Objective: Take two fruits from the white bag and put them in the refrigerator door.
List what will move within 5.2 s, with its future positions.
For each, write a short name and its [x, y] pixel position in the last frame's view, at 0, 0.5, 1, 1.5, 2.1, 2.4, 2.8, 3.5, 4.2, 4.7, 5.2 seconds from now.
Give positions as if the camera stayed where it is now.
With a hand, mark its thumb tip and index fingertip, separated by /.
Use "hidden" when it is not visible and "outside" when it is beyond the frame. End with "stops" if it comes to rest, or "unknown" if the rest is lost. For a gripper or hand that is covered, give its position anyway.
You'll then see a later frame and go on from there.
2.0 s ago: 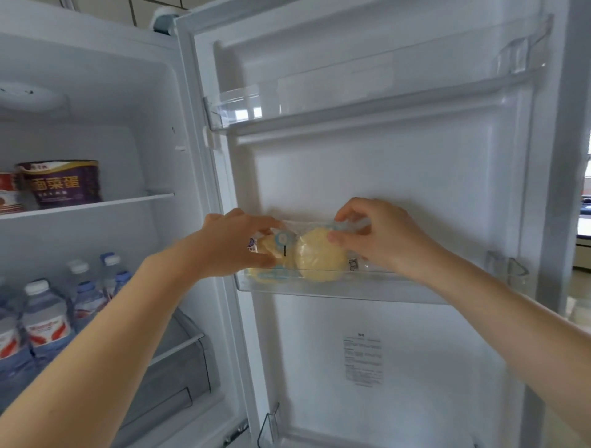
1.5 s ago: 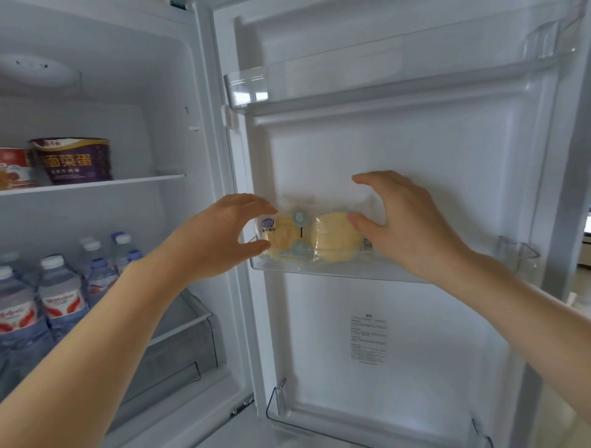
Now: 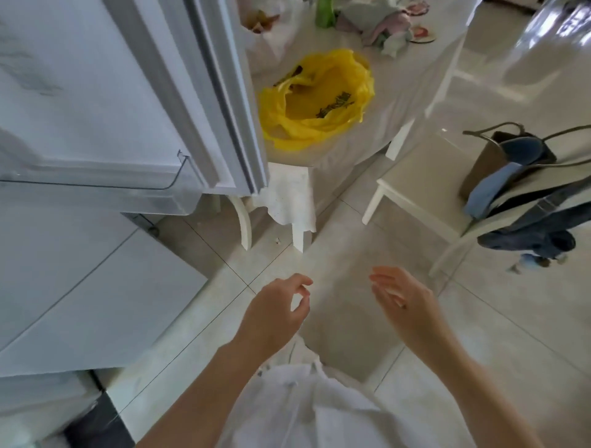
small yellow pear: hidden hidden [253, 22] [253, 22] [253, 22] [253, 22] hidden hidden [265, 9] [289, 37] [322, 126]
yellow pear with long dark stem: hidden hidden [263, 18] [263, 18] [263, 18] [263, 18] [263, 18] [261, 19] outside [312, 14] [335, 91]
left hand: [308, 294]/[313, 281] [365, 199]/[368, 191] [361, 95]/[362, 96] [314, 52]/[315, 49] [271, 10]/[269, 14] [255, 10]/[254, 10] [255, 11]/[258, 5] [250, 23]/[253, 14] [272, 8]/outside [301, 27]/[282, 25] [338, 117]/[316, 112]
right hand: [372, 288]/[370, 272] [414, 205]/[411, 197] [390, 107]/[386, 105] [342, 47]/[337, 48] [295, 2]/[290, 2] outside [273, 11]/[263, 8] [266, 19]/[255, 11] [288, 2]/outside [317, 23]/[308, 3] [342, 99]/[327, 82]

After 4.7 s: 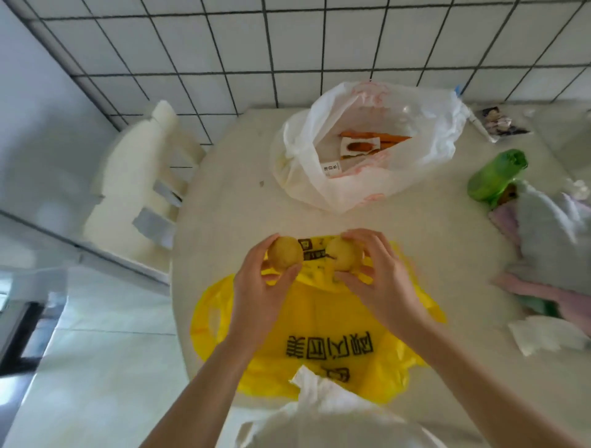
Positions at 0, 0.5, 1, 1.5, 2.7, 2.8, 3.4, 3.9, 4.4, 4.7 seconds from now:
small yellow pear: [284, 253] outside outside outside outside outside outside outside outside outside
yellow pear with long dark stem: [343, 253] outside outside outside outside outside outside outside outside outside
left hand: [299, 265]/[279, 236] outside outside outside outside outside outside outside outside outside
right hand: [335, 275]/[341, 240] outside outside outside outside outside outside outside outside outside

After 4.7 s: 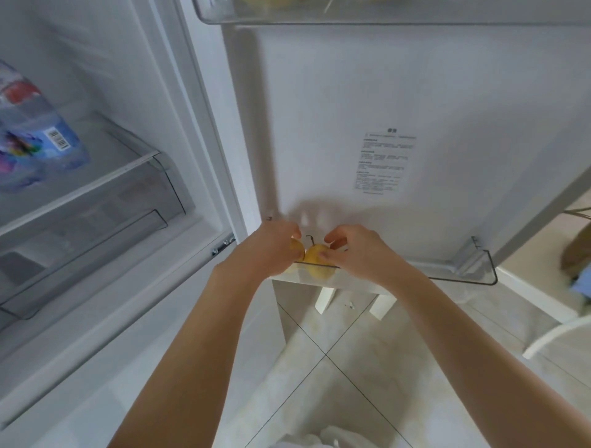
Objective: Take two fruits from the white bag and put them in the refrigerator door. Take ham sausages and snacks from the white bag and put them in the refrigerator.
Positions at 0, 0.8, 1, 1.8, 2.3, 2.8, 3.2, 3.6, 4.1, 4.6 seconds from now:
left hand: [299, 247]/[302, 232] [396, 343]/[405, 330] [438, 376]/[445, 366] outside [585, 252]/[583, 251] [549, 195]/[545, 195] [536, 185]/[533, 184] [486, 157]/[481, 158] [431, 125]/[428, 126] [385, 108]/[381, 111]
right hand: [316, 251]/[323, 240] [440, 365]/[435, 340] [486, 414]/[481, 389] outside outside [590, 189]/[576, 185] [559, 168]/[546, 165] [511, 142]/[501, 139] [460, 113]/[452, 113] [398, 97]/[392, 96]

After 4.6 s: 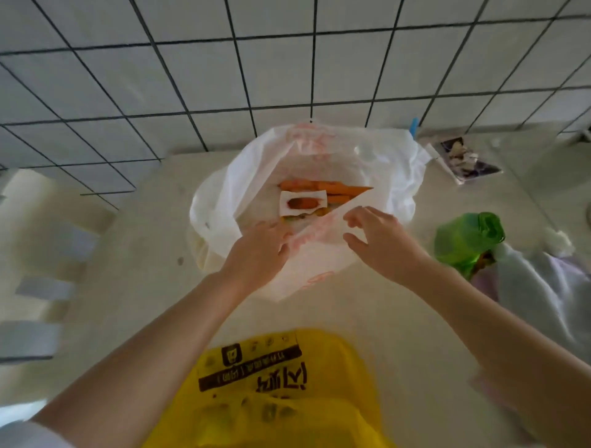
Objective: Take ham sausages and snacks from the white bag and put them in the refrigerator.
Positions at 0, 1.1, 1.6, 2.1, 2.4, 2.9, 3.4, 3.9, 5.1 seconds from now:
yellow and white snack packets: [303, 203] [314, 212] [317, 230] [300, 225] [290, 202] [244, 236] outside outside hidden
bunch of orange ham sausages: [326, 190] [326, 190] [313, 189] [319, 191] [328, 193] [319, 191] [254, 398] outside hidden
left hand: [292, 238]/[292, 235] [314, 223]/[309, 195] [315, 238]/[318, 213] [302, 234]/[294, 217] [291, 214]/[285, 205] [269, 234]/[267, 227] outside outside unknown
right hand: [345, 232]/[345, 216] [350, 199]/[343, 185] [319, 209]/[304, 182] [323, 198]/[313, 177] [323, 198]/[315, 180] [317, 223]/[316, 190] [237, 443]/[240, 388] outside unknown

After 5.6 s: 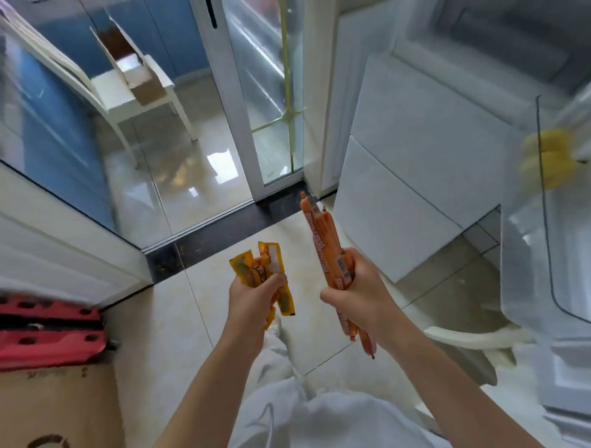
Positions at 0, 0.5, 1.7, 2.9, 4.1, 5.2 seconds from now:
yellow and white snack packets: [263, 275] [292, 137] outside outside outside hidden
bunch of orange ham sausages: [337, 270] [347, 158] outside outside outside outside
left hand: [282, 271]/[275, 266] [306, 141]/[303, 140] outside outside outside outside
right hand: [316, 287]/[326, 263] [327, 167]/[340, 156] outside outside outside outside

